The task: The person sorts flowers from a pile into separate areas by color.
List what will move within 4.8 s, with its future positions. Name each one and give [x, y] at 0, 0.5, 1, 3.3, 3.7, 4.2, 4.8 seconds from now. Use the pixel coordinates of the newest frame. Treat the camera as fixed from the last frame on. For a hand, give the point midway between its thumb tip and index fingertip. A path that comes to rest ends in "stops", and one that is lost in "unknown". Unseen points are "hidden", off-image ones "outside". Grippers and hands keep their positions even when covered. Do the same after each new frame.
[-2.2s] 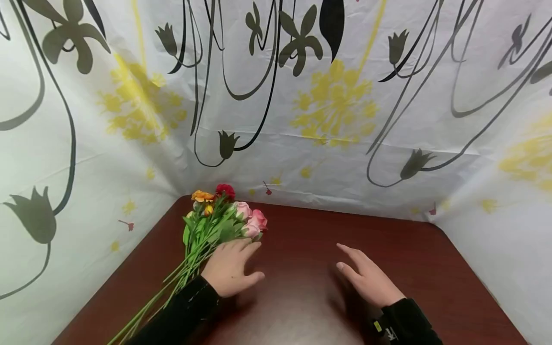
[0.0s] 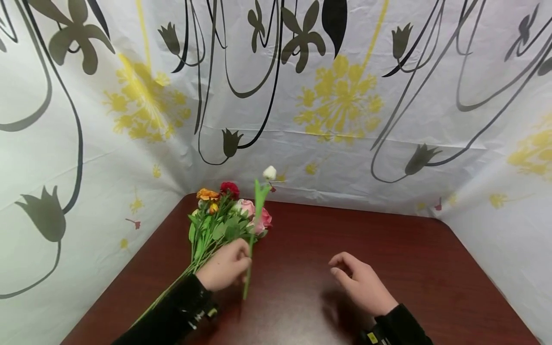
white tulip: [260, 203] [316, 224] [327, 231] hidden [496, 304] stops
light pink rose: [246, 208] [246, 208] [246, 208] [246, 208] [246, 208] [247, 208] [234, 182]
left hand: [252, 262] [305, 294] [314, 305] [248, 270] [217, 250] [211, 255] [210, 239]
right hand: [333, 269] [312, 279] [317, 283] unknown

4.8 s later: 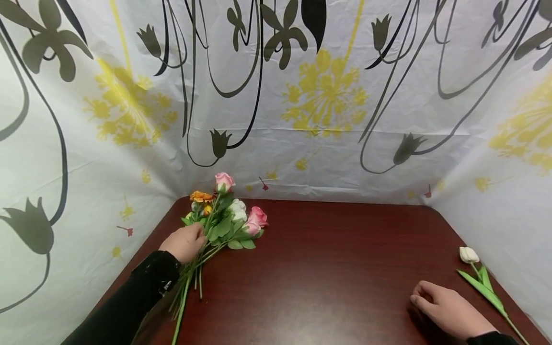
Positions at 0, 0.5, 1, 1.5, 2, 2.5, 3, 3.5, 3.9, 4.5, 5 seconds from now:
light pink rose: [224, 183] [214, 155] [247, 170] [257, 188] [278, 200] [305, 210] [391, 231] [404, 244] stops
left hand: [204, 241] [210, 228] [248, 250] [283, 271] [297, 285] [283, 282] [269, 277] [266, 278] [263, 278] [239, 267] [213, 259]
right hand: [417, 303] [412, 298] [357, 279] [300, 299] [298, 308] [342, 301] [434, 311] [449, 329] [452, 331] [453, 325] [445, 319]

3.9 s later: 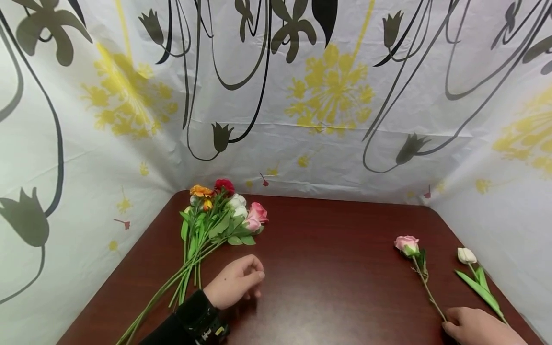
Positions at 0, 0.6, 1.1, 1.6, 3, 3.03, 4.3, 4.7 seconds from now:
deep pink rose: [258, 212] [258, 212] [258, 212] [260, 212] [275, 169] [276, 169] [279, 171] [284, 174]
left hand: [266, 276] [241, 264] [214, 256] [206, 260] [223, 249] [226, 250] [306, 275] [311, 279]
right hand: [452, 332] [454, 326] [446, 320] [441, 318] [427, 311] [425, 310] [308, 289] [312, 289]

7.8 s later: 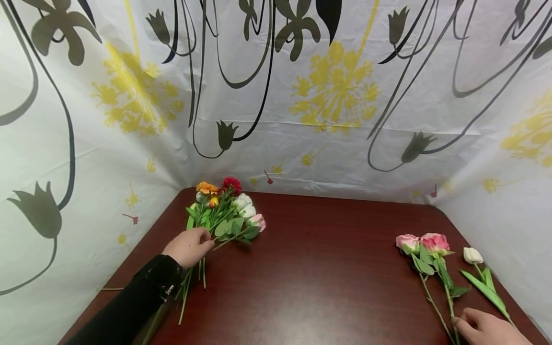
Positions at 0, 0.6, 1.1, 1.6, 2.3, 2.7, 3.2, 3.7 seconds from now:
large white rose: [243, 202] [243, 202] [245, 203] [248, 200] [265, 168] [306, 170] [306, 165] [287, 177]
left hand: [214, 246] [200, 247] [195, 252] [199, 242] [226, 242] [268, 263] [304, 274] [311, 280]

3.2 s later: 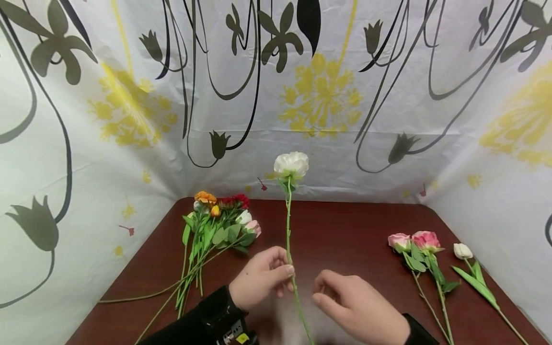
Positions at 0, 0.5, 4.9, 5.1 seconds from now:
large white rose: [292, 167] [274, 178] [442, 238] [442, 238]
pink rose with curved stem: [253, 229] [253, 229] [285, 217] [299, 195]
left hand: [295, 272] [301, 278] [217, 238] [220, 223]
right hand: [318, 299] [307, 301] unknown

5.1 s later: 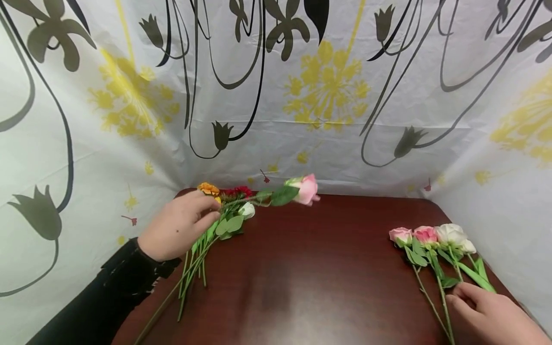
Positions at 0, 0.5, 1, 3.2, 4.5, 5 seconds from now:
pink rose with curved stem: [303, 190] [214, 95] [246, 169] hidden [411, 227] [411, 227]
left hand: [222, 217] [228, 218] [277, 266] [208, 257] [197, 268] [195, 265]
right hand: [455, 305] [402, 287] [322, 316] unknown

